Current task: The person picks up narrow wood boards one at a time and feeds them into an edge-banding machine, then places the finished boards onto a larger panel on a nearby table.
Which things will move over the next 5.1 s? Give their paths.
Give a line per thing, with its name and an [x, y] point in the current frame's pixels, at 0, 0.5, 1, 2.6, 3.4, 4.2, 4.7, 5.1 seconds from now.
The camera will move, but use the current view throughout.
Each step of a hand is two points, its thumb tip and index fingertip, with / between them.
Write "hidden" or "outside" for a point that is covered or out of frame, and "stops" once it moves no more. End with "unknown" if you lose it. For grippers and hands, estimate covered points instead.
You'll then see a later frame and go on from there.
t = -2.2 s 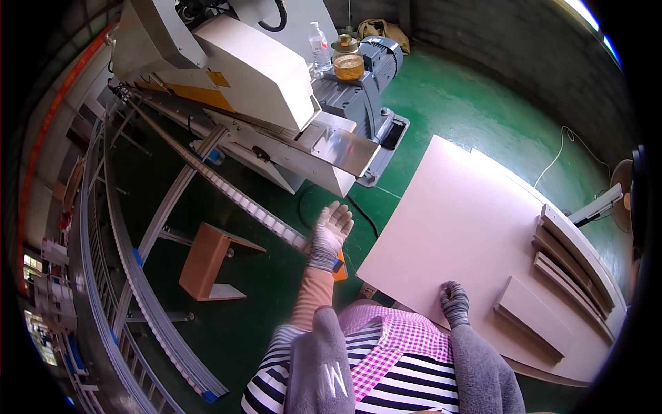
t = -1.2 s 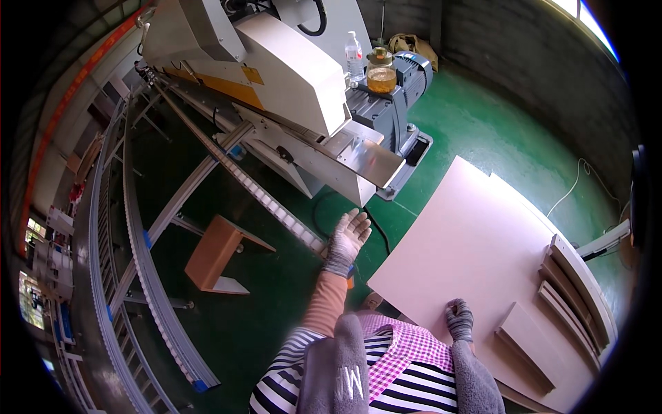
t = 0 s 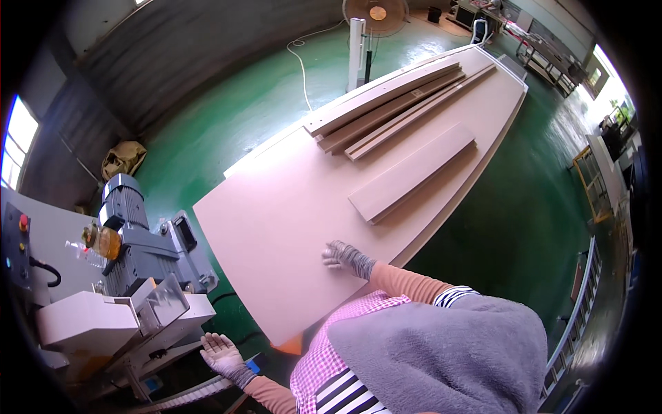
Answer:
narrow wood board with label and drilled holes: hidden hidden hidden [245, 253] [322, 238] [341, 236] stops
stack of short wood boards: [416, 174] [422, 167] [445, 138] stops
right hand: [328, 253]/[324, 247] [378, 198]/[362, 206] [402, 168]/[392, 170] [316, 251]/[299, 248] [339, 251]/[342, 222] [360, 240]/[349, 222] [364, 239]/[353, 222] [367, 237]/[354, 217]

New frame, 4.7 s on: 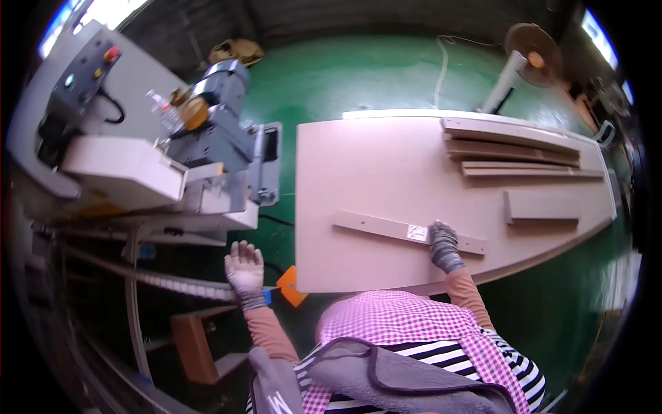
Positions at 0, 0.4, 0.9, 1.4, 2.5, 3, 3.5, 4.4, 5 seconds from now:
narrow wood board with label and drilled holes: [416, 233] [409, 234] [409, 235] [409, 234] hidden [407, 235] [407, 236] [402, 246] [363, 254]

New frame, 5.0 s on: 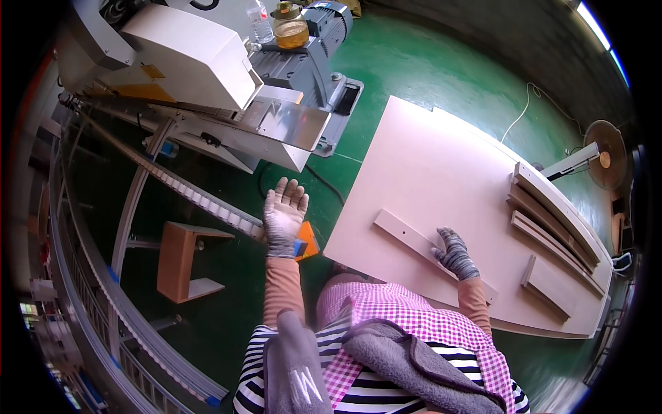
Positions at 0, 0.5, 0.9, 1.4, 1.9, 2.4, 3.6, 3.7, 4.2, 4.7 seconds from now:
plain narrow wood board: hidden hidden hidden hidden hidden hidden [268, 103] [268, 103] [286, 107] [427, 203]
left hand: [270, 191]/[285, 180] [271, 192]/[286, 181] [269, 191]/[284, 180] [272, 190]/[286, 179] [274, 190]/[288, 179] [274, 190]/[288, 179] [277, 191]/[291, 180] [277, 191]/[292, 180] [279, 191]/[293, 180] [308, 191]/[321, 185]
right hand: [434, 252]/[442, 230] [403, 213]/[405, 186] unknown

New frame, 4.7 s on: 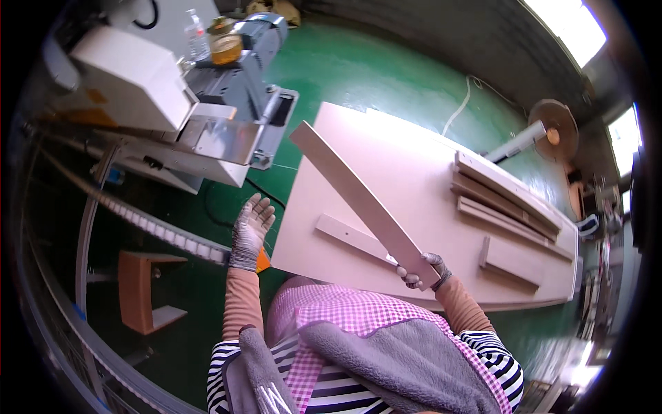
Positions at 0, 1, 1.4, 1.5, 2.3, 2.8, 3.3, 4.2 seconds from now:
plain narrow wood board: [364, 202] [492, 275] [516, 269] stops
left hand: [249, 204]/[261, 197] [394, 260]/[394, 253] [331, 260]/[330, 256] [335, 265]/[334, 261] [358, 275]/[359, 279] [345, 267]/[346, 271] [336, 264]/[339, 267] [325, 237]/[325, 232]
right hand: [427, 253]/[398, 255] [478, 279]/[474, 269] [504, 265]/[498, 263] [510, 262]/[502, 261] [415, 274]/[430, 258] [403, 266]/[411, 248] [401, 263]/[409, 246] [406, 269]/[414, 249]

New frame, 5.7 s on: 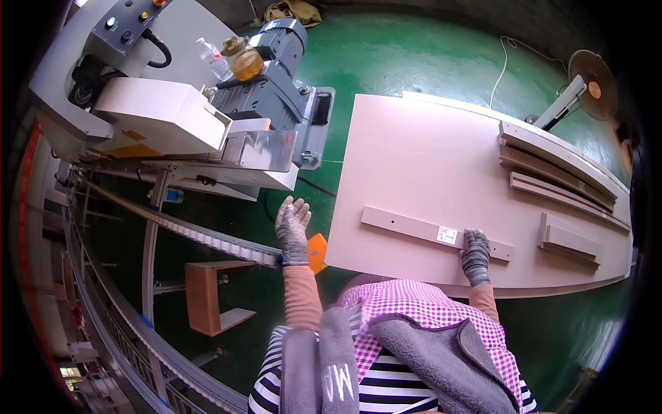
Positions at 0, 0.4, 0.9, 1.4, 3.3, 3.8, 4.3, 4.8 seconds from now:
left hand: [288, 204]/[291, 198] [301, 211]/[306, 207] [285, 205]/[295, 199] [285, 185]/[303, 178] [289, 179]/[306, 174] stops

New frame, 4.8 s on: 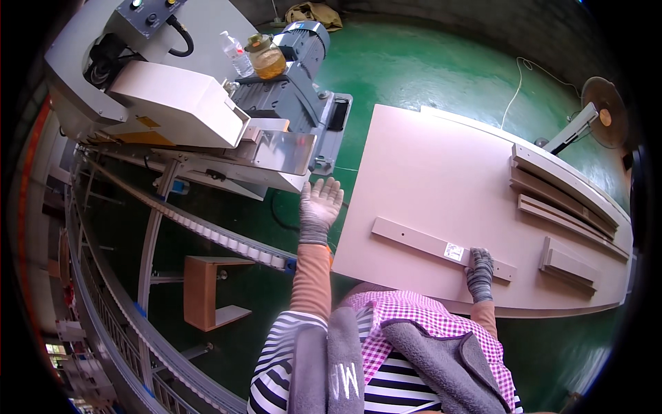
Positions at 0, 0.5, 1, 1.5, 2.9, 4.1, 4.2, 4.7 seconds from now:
narrow wood board with label and drilled holes: [450, 250] [450, 251] [447, 250] [417, 237] hidden hidden hidden hidden
narrow wood board with label and drilled holes: [249, 135] [249, 135] [299, 130] [426, 205] [449, 258] stops
narrow wood board: hidden hidden hidden hidden hidden [257, 134] [257, 134] [290, 135]
left hand: [306, 182]/[324, 178] [304, 156]/[325, 155] [326, 120]/[338, 125] [448, 228]/[462, 231] [410, 253]/[413, 232] [298, 161]/[319, 155] [298, 156]/[319, 150] [315, 133]/[332, 134]
right hand: [468, 272]/[474, 250] [469, 272]/[475, 250] [463, 271]/[472, 250] [432, 231]/[454, 194] [463, 269]/[469, 251] [457, 269]/[465, 253] stops

